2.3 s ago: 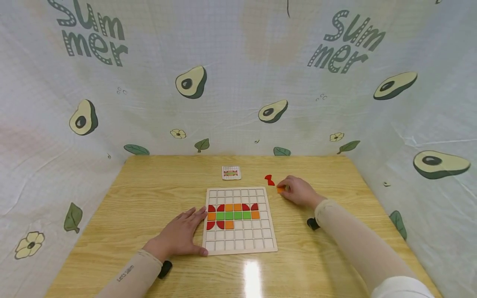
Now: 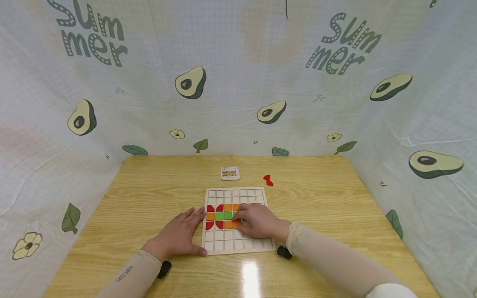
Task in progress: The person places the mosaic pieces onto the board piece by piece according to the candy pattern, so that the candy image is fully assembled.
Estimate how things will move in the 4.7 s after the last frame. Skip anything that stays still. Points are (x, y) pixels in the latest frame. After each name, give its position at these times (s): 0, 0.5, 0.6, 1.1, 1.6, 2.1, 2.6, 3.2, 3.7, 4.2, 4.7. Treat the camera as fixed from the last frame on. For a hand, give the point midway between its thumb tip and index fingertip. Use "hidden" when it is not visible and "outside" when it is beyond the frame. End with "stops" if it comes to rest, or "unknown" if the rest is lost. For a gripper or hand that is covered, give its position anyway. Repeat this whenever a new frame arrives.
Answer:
red quarter-circle mosaic tile: (270, 183) (270, 183) (270, 183) (270, 183) (269, 182) (270, 190) (272, 195) (271, 197) (271, 199) stops
right hand: (236, 228) (239, 224) (242, 221) (265, 204) (273, 190) (274, 194) (272, 198) (271, 200) (273, 202) stops

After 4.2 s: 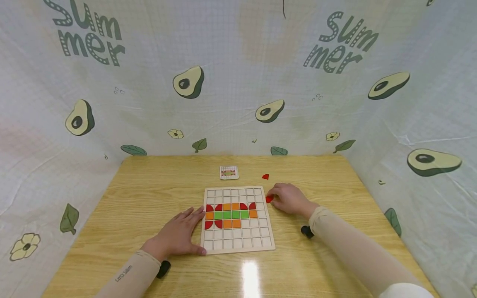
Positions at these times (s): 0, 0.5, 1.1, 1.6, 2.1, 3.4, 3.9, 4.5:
red quarter-circle mosaic tile: (269, 199) (271, 200) (271, 204) (272, 204) (273, 205) (255, 211) (245, 224) (245, 222)
right hand: (272, 201) (272, 203) (274, 206) (274, 207) (274, 208) (255, 213) (245, 228) (247, 220)

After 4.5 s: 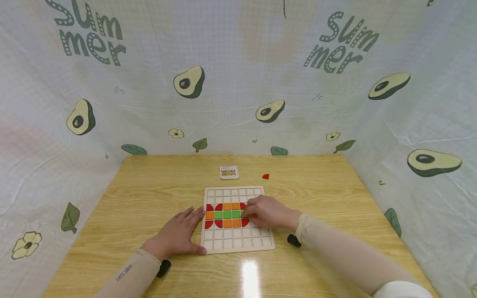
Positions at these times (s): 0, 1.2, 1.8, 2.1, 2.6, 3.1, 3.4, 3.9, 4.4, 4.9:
red quarter-circle mosaic tile: (266, 176) (265, 176) (265, 180) (266, 181) (268, 183) (271, 191) (272, 195) (272, 200) (272, 204) (272, 205)
right hand: (247, 220) (268, 180) (268, 185) (266, 183) (268, 187) (272, 193) (272, 198) (273, 204) (274, 208) (274, 209)

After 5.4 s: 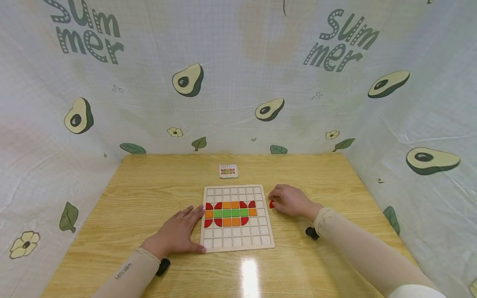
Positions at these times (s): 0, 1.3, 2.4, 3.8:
red quarter-circle mosaic tile: (272, 205) (273, 202) (254, 220) (254, 221)
right hand: (273, 204) (276, 206) (256, 223) (255, 223)

